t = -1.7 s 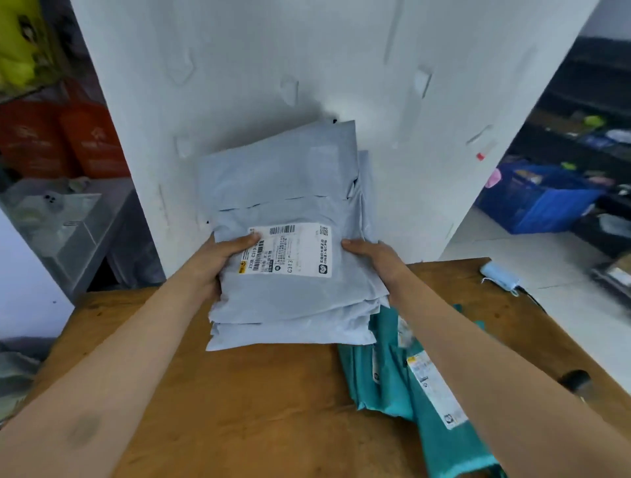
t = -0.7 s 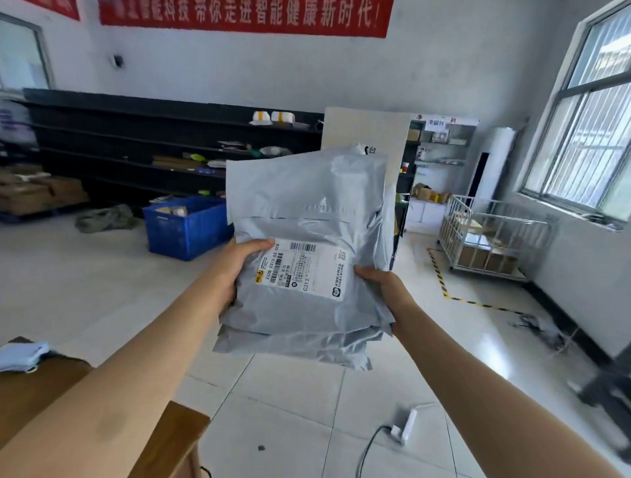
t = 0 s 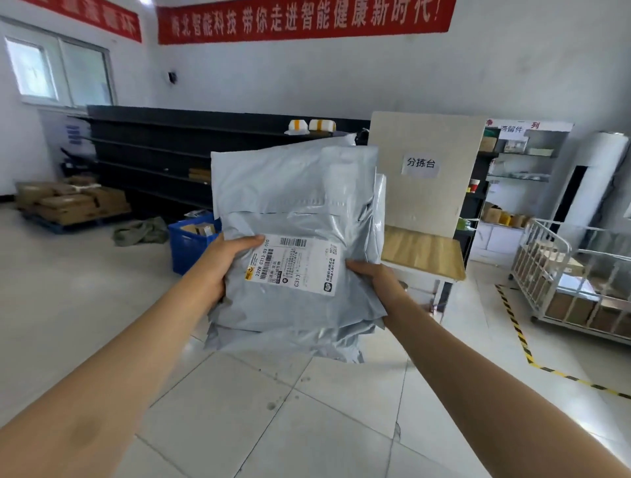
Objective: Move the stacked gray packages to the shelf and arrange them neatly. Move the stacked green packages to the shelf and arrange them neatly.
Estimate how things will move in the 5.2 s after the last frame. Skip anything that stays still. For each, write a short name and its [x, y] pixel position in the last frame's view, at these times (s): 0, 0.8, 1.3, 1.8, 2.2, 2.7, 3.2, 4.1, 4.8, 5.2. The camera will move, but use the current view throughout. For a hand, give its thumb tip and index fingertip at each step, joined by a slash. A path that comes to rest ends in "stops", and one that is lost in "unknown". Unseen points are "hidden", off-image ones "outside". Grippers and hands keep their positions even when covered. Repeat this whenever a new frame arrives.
stack of gray mailer packages: [294, 254] [5, 196] outside outside outside outside outside hidden hidden hidden
left hand: [267, 240]/[266, 236] outside outside outside outside outside outside outside unknown
right hand: [342, 264]/[341, 267] [50, 189]/[39, 196] outside outside outside outside outside unknown

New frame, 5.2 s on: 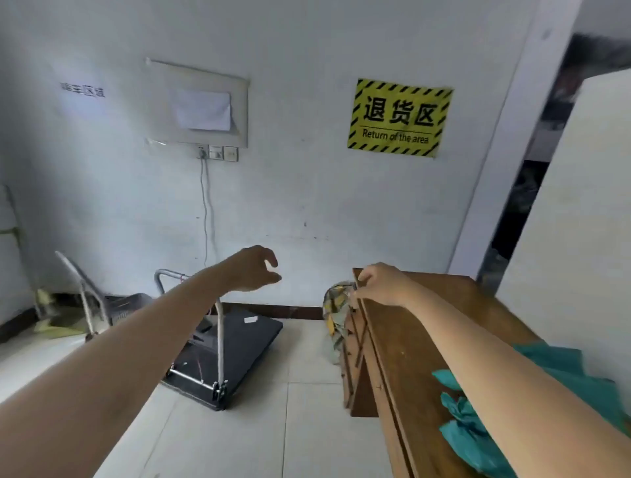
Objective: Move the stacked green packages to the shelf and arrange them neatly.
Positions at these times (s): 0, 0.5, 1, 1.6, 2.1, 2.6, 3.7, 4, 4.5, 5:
stack of long green packages: [552, 365] [552, 365] [552, 365] [520, 371] [505, 361] [527, 319] hidden hidden hidden hidden
left hand: [280, 275]/[276, 267] [419, 282]/[418, 282] [477, 315]/[481, 309] [519, 360]/[507, 352] [525, 341]/[530, 356] [523, 289]/[544, 306] unknown
right hand: [350, 291]/[355, 277] [478, 324]/[494, 333] [506, 363]/[508, 366] [544, 383]/[558, 401] [529, 353]/[544, 379] [533, 306]/[550, 326] unknown

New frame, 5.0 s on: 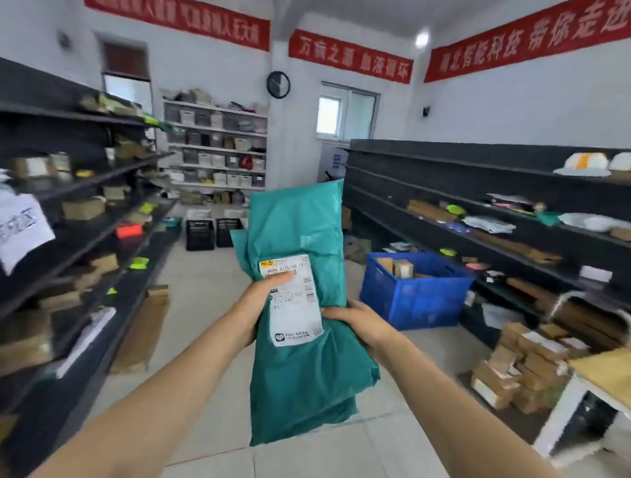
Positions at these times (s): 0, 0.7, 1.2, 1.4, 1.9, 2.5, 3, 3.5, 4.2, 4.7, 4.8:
stack of long green packages: [301, 310] [170, 216] [102, 180] [60, 173] outside [3, 174] [3, 174] hidden hidden hidden hidden
left hand: [294, 277]/[301, 279] [157, 192]/[152, 200] [82, 155]/[91, 159] [35, 148]/[47, 154] outside [11, 166]/outside [17, 232]/outside outside unknown
right hand: [316, 316]/[316, 307] [178, 212]/[174, 216] [107, 177]/[99, 181] [67, 170]/[58, 173] outside [52, 172]/[44, 169] [30, 210]/outside outside unknown

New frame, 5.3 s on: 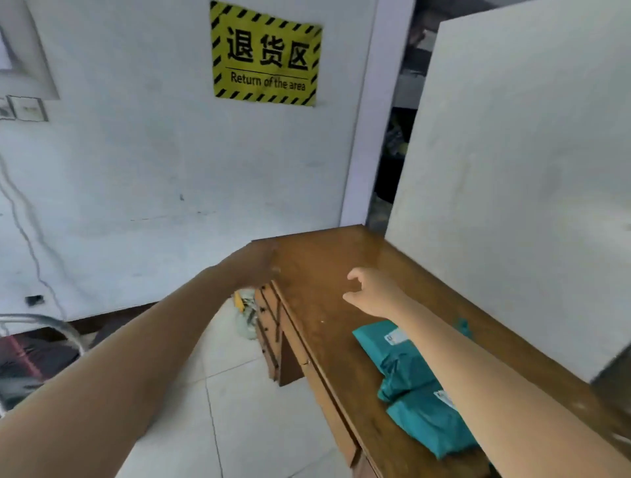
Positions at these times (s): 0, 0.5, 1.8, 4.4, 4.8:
stack of crumpled green packages: [414, 384] [414, 384] [456, 381] hidden hidden
left hand: [279, 267]/[276, 242] [368, 300]/[370, 292] [451, 346]/[465, 330] unknown
right hand: [344, 291]/[347, 272] [444, 356]/[447, 357] [483, 360]/[483, 405] unknown

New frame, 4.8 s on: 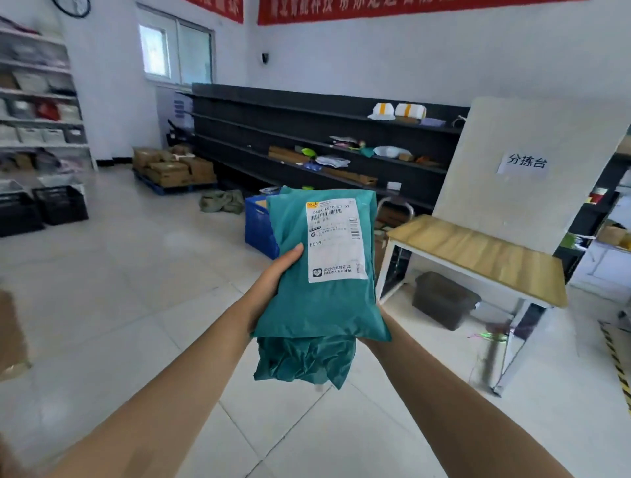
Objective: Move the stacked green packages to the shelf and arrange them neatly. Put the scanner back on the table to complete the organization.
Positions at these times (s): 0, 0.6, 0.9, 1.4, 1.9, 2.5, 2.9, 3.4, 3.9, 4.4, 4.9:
stack of crumpled green packages: hidden [193, 185] [121, 159] outside outside outside outside outside hidden hidden hidden

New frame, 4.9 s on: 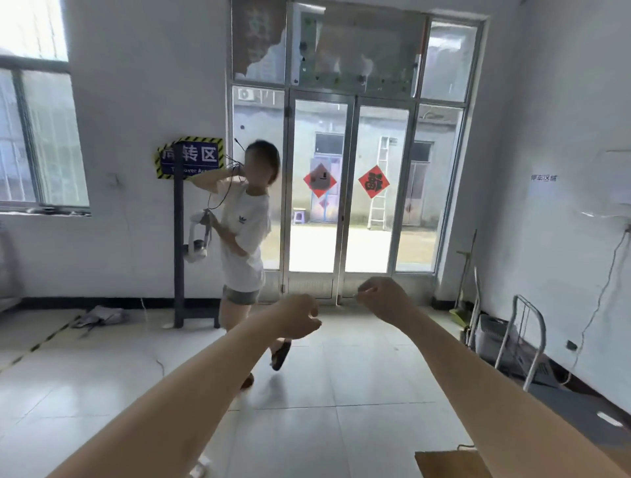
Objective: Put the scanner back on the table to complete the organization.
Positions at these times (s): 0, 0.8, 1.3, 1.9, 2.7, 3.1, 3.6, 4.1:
left hand: [319, 321]/[314, 319] [391, 237]/[391, 237] [518, 261]/[518, 264] outside outside [588, 471]/outside outside outside
right hand: [356, 295]/[356, 295] [414, 243]/[417, 242] [536, 270]/[548, 273] [628, 346]/outside [622, 439]/[626, 455] [540, 464]/[519, 471] outside outside

